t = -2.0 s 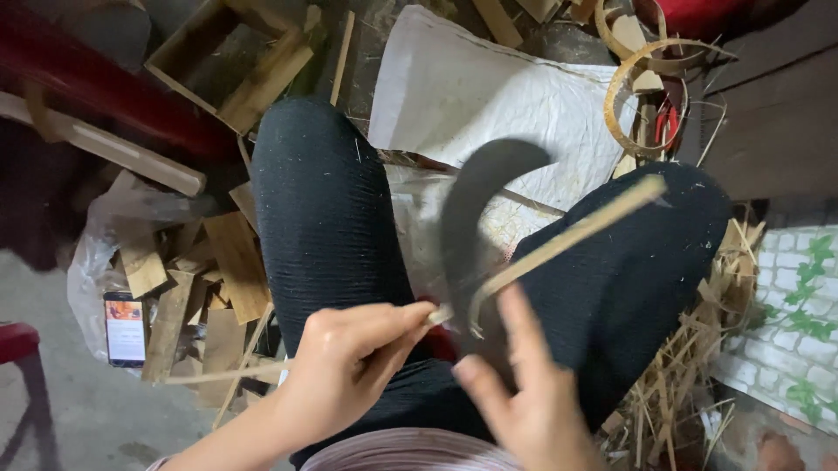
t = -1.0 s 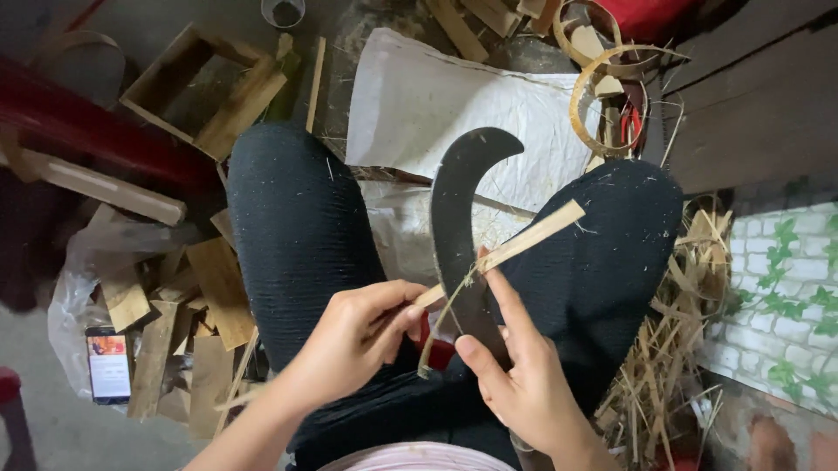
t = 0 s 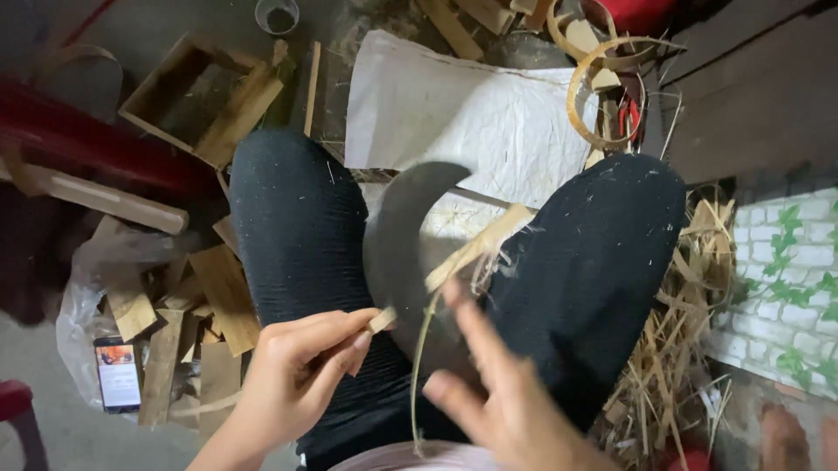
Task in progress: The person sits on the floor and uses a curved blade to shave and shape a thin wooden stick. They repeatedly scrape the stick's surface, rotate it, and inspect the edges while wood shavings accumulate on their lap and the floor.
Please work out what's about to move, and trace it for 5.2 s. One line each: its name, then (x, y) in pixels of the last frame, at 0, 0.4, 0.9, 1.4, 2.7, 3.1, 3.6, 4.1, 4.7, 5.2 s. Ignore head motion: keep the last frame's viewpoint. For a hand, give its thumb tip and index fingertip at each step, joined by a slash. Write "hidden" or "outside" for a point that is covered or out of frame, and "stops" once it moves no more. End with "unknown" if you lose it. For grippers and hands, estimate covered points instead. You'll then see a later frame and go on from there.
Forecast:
curved billhook knife: (401, 301) (548, 235) (455, 279) (429, 286) (494, 273) (521, 258) (542, 248) (449, 279) (451, 276) (426, 286)
thin wooden stick: (360, 334) (285, 351) (309, 326) (332, 331) (352, 293) (371, 279) (389, 300) (415, 279) (425, 275) (429, 266)
left hand: (364, 336)/(386, 319) (312, 337)/(341, 321) (349, 303)/(371, 284) (372, 312)/(390, 309) (386, 262)/(414, 239) (372, 295)/(353, 240) (396, 307)/(406, 326) (407, 300)/(423, 314) (414, 287)/(429, 313) (416, 281)/(435, 295)
right hand: (432, 381)/(453, 283) (538, 243)/(529, 199) (468, 343)/(464, 260) (433, 351)/(456, 268) (497, 299)/(480, 232) (526, 282)/(509, 222) (551, 272)/(528, 210) (451, 315)/(442, 252) (451, 308)/(450, 241) (429, 332)/(427, 261)

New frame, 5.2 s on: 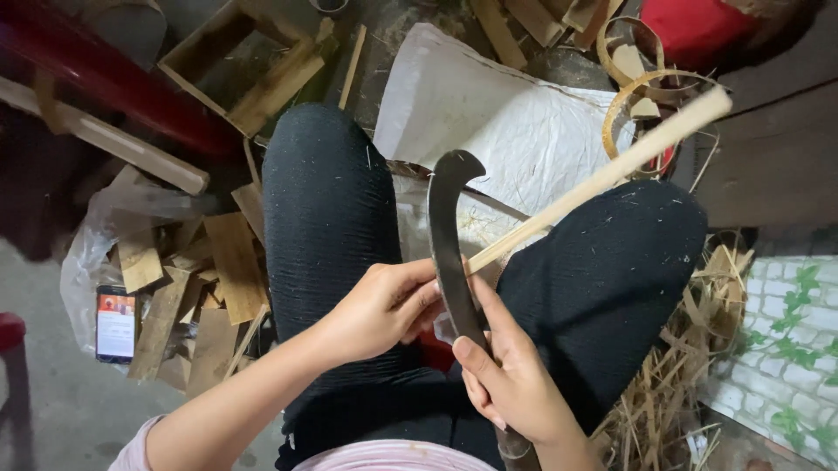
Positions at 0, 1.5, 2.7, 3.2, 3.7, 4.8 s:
curved billhook knife: (454, 290) (429, 311) (426, 316) (416, 319) (493, 305) (425, 310)
thin wooden stick: (461, 271) (450, 301) (473, 306) (475, 311) (450, 321) (444, 331)
left hand: (446, 283)/(462, 301) (404, 319)/(413, 339) (416, 338)/(438, 333) (402, 338)/(397, 366) (400, 341)/(411, 357) (420, 341)/(447, 336)
right hand: (454, 337)/(456, 265) (446, 384)/(472, 303) (440, 389)/(454, 295) (432, 390)/(455, 299) (498, 383)/(504, 295) (440, 385)/(469, 297)

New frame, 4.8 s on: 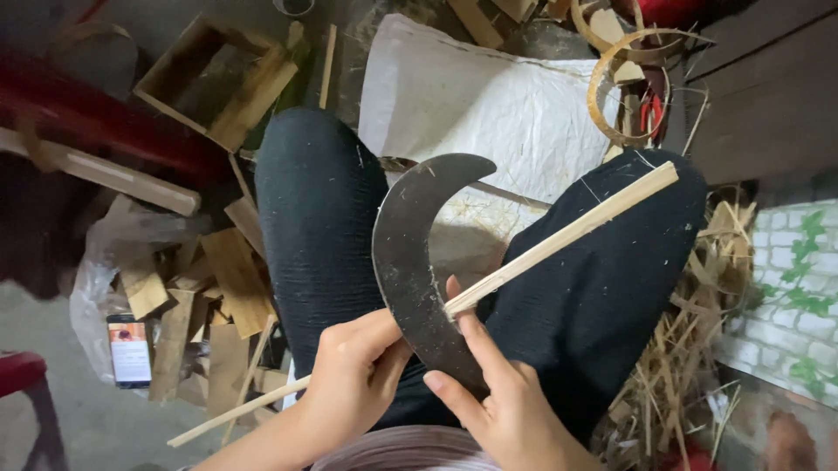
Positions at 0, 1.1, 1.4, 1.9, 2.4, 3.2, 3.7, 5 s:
curved billhook knife: (414, 301) (414, 307) (408, 316) (507, 277) (427, 292) (463, 284) (436, 274) (402, 317)
thin wooden stick: (432, 319) (401, 326) (391, 338) (416, 311) (416, 305) (393, 308) (389, 296) (374, 333)
left hand: (410, 332)/(435, 324) (399, 340)/(412, 330) (390, 343)/(401, 338) (444, 306)/(453, 312) (420, 308)/(426, 319) (426, 289)/(441, 300) (416, 277)/(411, 310) (381, 331)/(374, 350)
right hand: (436, 373)/(457, 283) (443, 391)/(464, 301) (446, 399)/(459, 305) (507, 327)/(513, 245) (444, 359)/(475, 277) (470, 337)/(475, 252) (446, 325)/(464, 263) (431, 397)/(441, 320)

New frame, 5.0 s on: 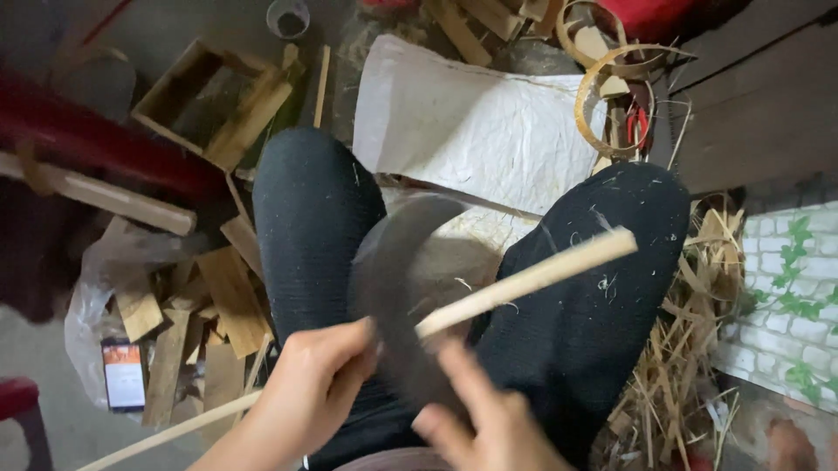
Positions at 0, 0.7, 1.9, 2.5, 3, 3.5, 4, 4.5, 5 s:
curved billhook knife: (395, 334) (560, 294) (473, 261) (468, 268) (453, 276) (412, 300) (395, 319) (497, 292) (419, 297)
thin wooden stick: (367, 351) (346, 333) (385, 283) (408, 299) (385, 316) (386, 330) (387, 354) (362, 330) (362, 335)
left hand: (374, 349)/(367, 368) (361, 328)/(379, 346) (408, 265)/(435, 274) (421, 305)/(427, 298) (447, 293)/(448, 312) (413, 327)/(408, 348) (411, 359)/(424, 363) (379, 317)/(409, 314) (409, 307)/(411, 332)
right hand: (426, 414)/(435, 335) (564, 354)/(560, 265) (481, 322)/(477, 253) (480, 325)/(471, 258) (463, 341)/(443, 296) (432, 364)/(448, 282) (426, 394)/(444, 299) (507, 391)/(515, 282) (439, 373)/(447, 293)

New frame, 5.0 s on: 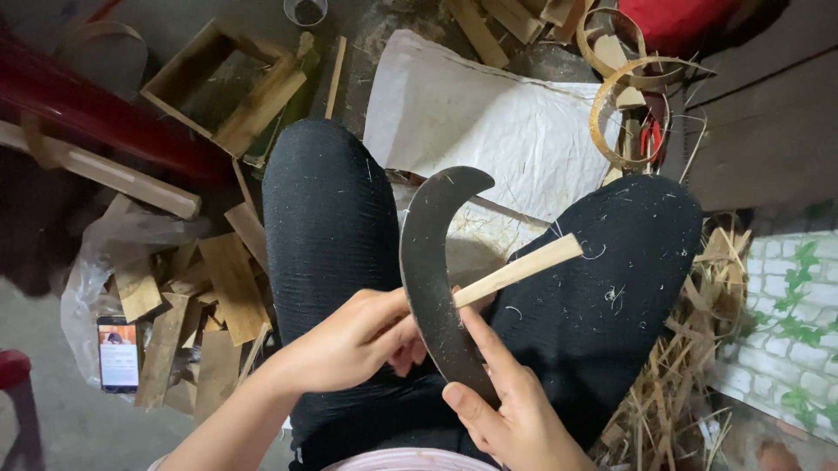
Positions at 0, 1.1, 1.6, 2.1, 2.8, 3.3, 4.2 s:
curved billhook knife: (431, 304) (479, 326) (455, 292) (435, 304) (433, 323) (414, 317) (453, 308)
thin wooden stick: (373, 340) (350, 341) (367, 326) (376, 337) (324, 368) (343, 366) (343, 366)
left hand: (423, 315)/(423, 340) (386, 316)/(416, 311) (444, 293)/(456, 308) (434, 318)/(429, 335) (402, 320)/(400, 340) (391, 344)/(416, 353) (395, 349)/(414, 356)
right hand: (448, 383)/(458, 301) (492, 419)/(511, 304) (467, 347)/(472, 278) (449, 372)/(470, 291) (450, 411)/(463, 311) (436, 388)/(452, 310) (469, 381)/(497, 299)

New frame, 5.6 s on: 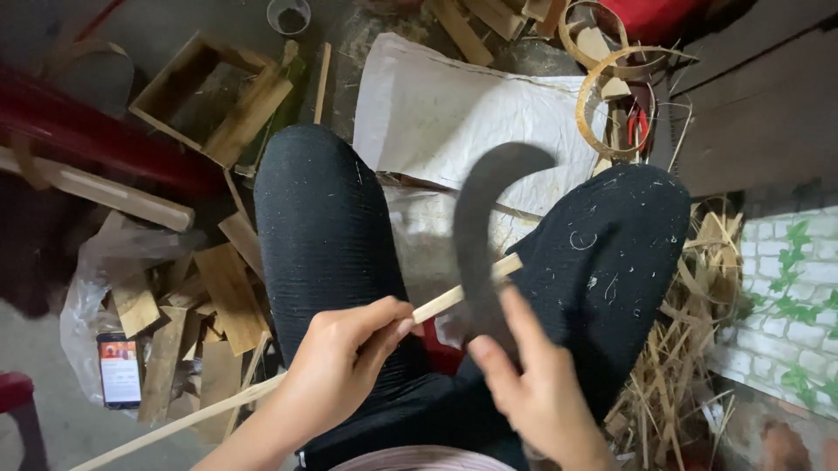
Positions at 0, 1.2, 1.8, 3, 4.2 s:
curved billhook knife: (477, 281) (421, 309) (565, 277) (407, 311) (389, 296)
thin wooden stick: (314, 366) (311, 372) (289, 348) (281, 359) (254, 336)
left hand: (409, 324)/(413, 334) (387, 338)/(405, 334) (363, 308)/(369, 300) (363, 313)/(363, 305) (340, 281)/(358, 282)
right hand: (481, 343)/(499, 283) (451, 389)/(455, 306) (557, 333)/(544, 288) (440, 394)/(450, 334) (415, 362)/(412, 295)

